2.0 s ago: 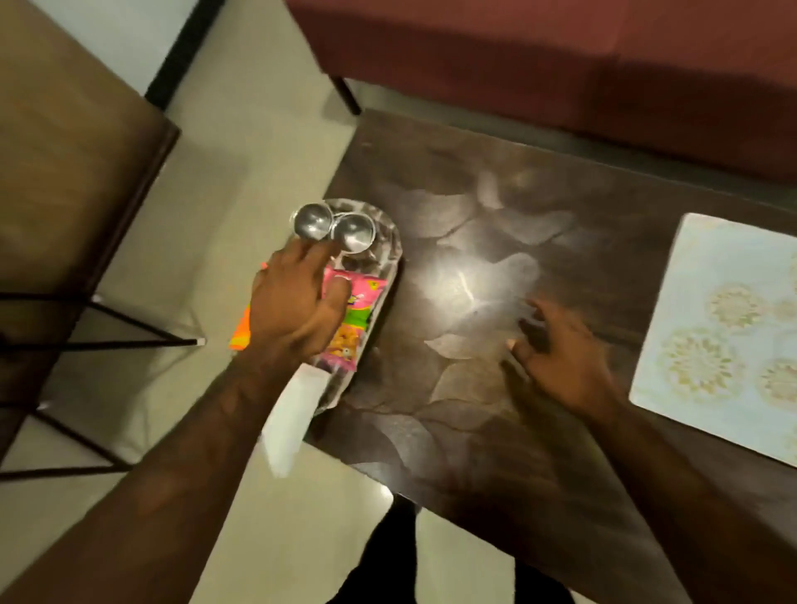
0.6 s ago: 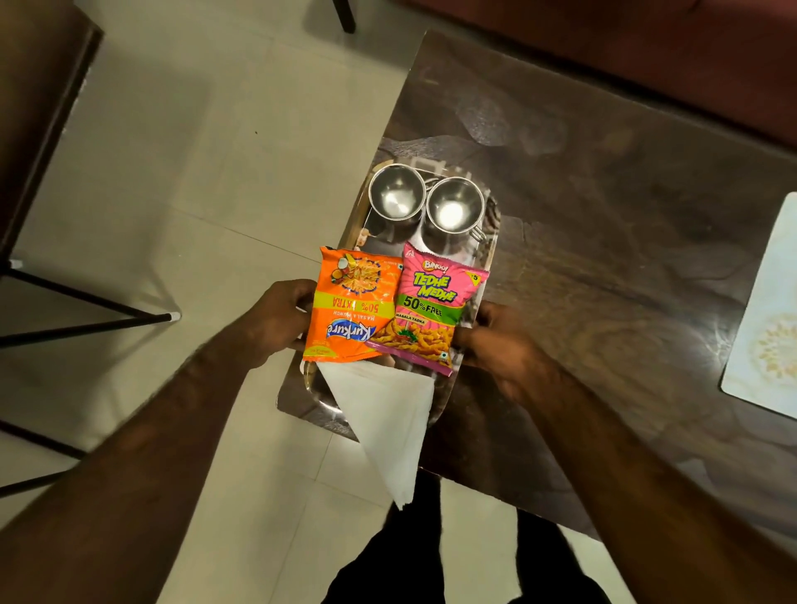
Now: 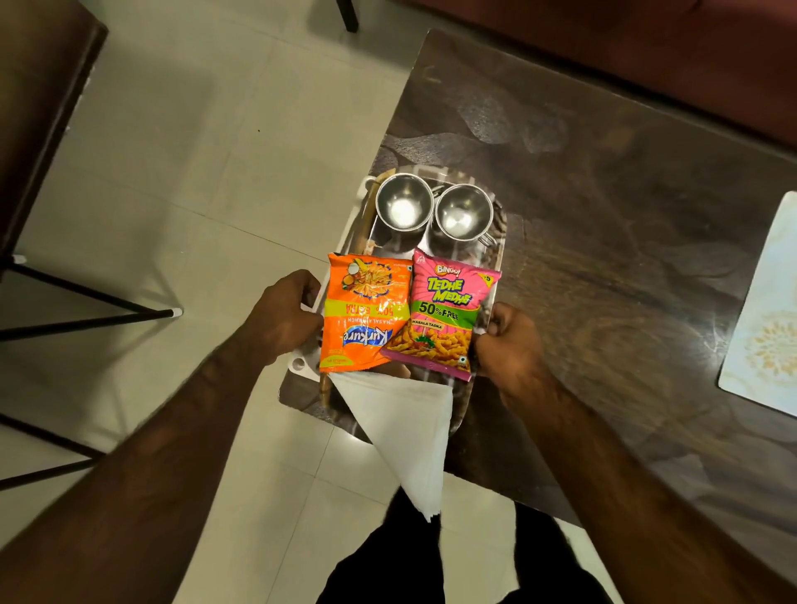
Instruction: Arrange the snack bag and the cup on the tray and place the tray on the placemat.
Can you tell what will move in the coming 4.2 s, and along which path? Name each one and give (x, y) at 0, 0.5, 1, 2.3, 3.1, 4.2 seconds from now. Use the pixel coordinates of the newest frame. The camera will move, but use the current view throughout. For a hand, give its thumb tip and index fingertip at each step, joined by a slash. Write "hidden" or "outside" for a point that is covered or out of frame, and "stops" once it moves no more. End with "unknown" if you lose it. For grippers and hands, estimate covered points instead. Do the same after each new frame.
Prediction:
printed oval serving tray: (413, 305) (442, 306) (422, 298) (495, 318) (502, 320) (502, 320)
white plastic basket: (374, 289) (314, 314) (262, 311) (348, 303) (360, 302) (360, 302)
orange Kurkure snack bag: (366, 313) (366, 313) (366, 313) (366, 313) (460, 329) (345, 266)
pink Tedhe Medhe snack bag: (443, 314) (443, 314) (443, 314) (443, 314) (530, 333) (419, 294)
left hand: (311, 320)/(310, 303) (239, 336)/(244, 320) (186, 346)/(186, 327) (274, 333)/(279, 313) (431, 312)/(409, 315) (318, 269)/(312, 255)
right hand: (469, 337)/(465, 324) (490, 345)/(490, 334) (469, 328)/(465, 316) (543, 355)/(537, 342) (556, 321)/(569, 319) (427, 281)/(451, 268)

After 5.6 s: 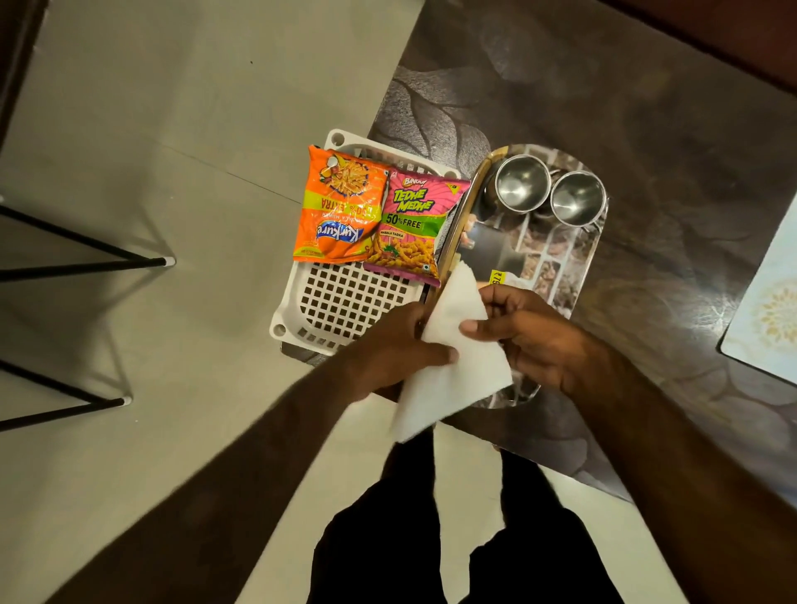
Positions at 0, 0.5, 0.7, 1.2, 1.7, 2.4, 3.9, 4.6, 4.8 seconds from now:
pink Tedhe Medhe snack bag: (415, 224) (415, 224) (415, 224) (415, 224) (415, 224) (415, 224) (415, 224) (446, 255) (468, 274)
folded white paper napkin: (453, 361) (343, 309) (348, 320) (375, 308) stops
steel cup with handle: (521, 186) (521, 186) (521, 186) (521, 186) (525, 186) (534, 184) stops
left hand: (451, 349)/(442, 321) (334, 283)/(349, 267) (352, 302)/(366, 282) (464, 251)/(464, 226) (529, 214)/(537, 158) (537, 221)/(535, 153) (331, 217)/(336, 195) (419, 253)/(402, 234) (463, 275)/(440, 239)
right hand: (457, 335)/(451, 312) (469, 332)/(461, 305) (475, 331)/(468, 312) (559, 280)/(556, 261) (552, 230)/(588, 178) (567, 225)/(610, 197) (468, 284)/(469, 266) (449, 272)/(456, 257) (465, 291)/(467, 271)

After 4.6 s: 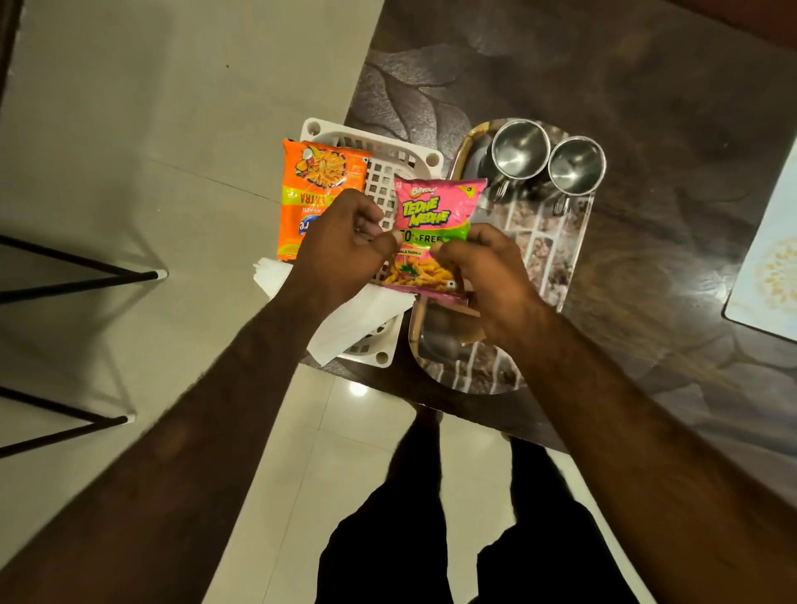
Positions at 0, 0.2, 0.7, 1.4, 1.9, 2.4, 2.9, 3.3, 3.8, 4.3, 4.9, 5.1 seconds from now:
orange Kurkure snack bag: (320, 199) (320, 199) (320, 199) (325, 200) (353, 190) (438, 209) (535, 305) (561, 294) (551, 270) stops
pink Tedhe Medhe snack bag: (431, 238) (455, 255) (478, 241) (486, 238) (486, 238) (486, 238) (486, 238) (499, 243) (481, 247) (472, 248) stops
folded white paper napkin: (345, 314) (345, 314) (345, 314) (345, 314) (345, 314) (345, 314) (345, 314) (345, 314) (345, 314) (345, 314) (357, 332) (419, 337)
left hand: (404, 238)/(385, 220) (450, 258)/(425, 222) (476, 246)/(446, 207) (327, 203)/(266, 191) (352, 188)/(328, 178) (445, 187)/(436, 174) (548, 290)/(544, 260) (489, 276)/(497, 244) (475, 285)/(485, 231) (357, 269)/(357, 242) (325, 311)/(340, 295) (385, 331)/(391, 307)
right hand: (437, 255)/(442, 240) (454, 274)/(456, 254) (478, 255)/(498, 244) (509, 270)/(516, 250) (468, 253)/(467, 233) (478, 255)/(469, 267) (553, 285)/(540, 279) (579, 272)/(574, 274) (566, 243)/(581, 244) (559, 303)/(559, 292) (458, 342)/(454, 333) (457, 340)/(460, 304)

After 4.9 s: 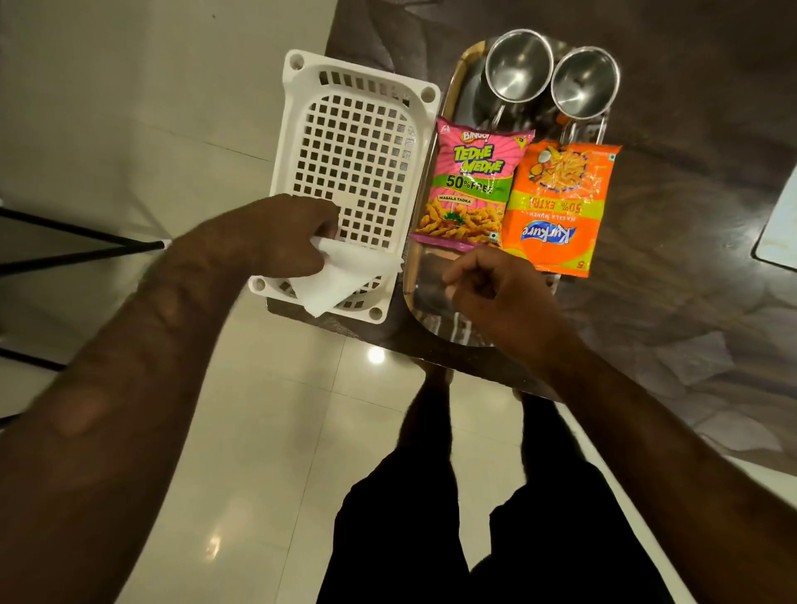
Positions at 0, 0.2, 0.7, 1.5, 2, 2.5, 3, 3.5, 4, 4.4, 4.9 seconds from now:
folded white paper napkin: (330, 271) (389, 272) (491, 306) (473, 297) stops
left hand: (313, 262)/(327, 246) (373, 280)/(379, 253) (442, 285)/(439, 270) (431, 274)/(401, 245) (432, 276)/(395, 239) (371, 292)/(364, 262) (338, 315)/(356, 300) (339, 325)/(360, 305) (386, 264)/(398, 242) (457, 366)/(458, 360) (463, 346)/(466, 339)
right hand: (453, 290)/(447, 280) (448, 285)/(454, 249) (519, 305)/(522, 287) (479, 313)/(481, 333) (478, 325)/(485, 365) (532, 258)/(528, 282) (410, 137)/(388, 94) (420, 152)/(413, 110) (573, 216)/(549, 208) (646, 25)/(623, 18) outside/(531, 49)

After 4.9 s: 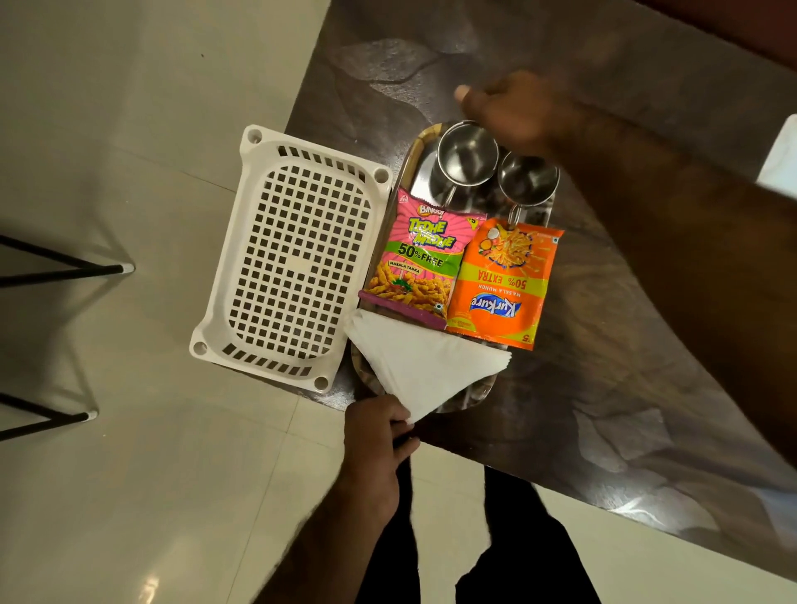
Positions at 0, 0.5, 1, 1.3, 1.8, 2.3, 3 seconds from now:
printed oval serving tray: (455, 268) (465, 275) (549, 316) (678, 338) outside outside outside
left hand: (405, 414)/(410, 405) (425, 408)/(405, 380) (465, 424)/(448, 375) (591, 391)/(573, 337) outside outside outside
right hand: (456, 85)/(482, 136) (480, 95)/(513, 150) (702, 143)/(662, 192) outside outside outside outside

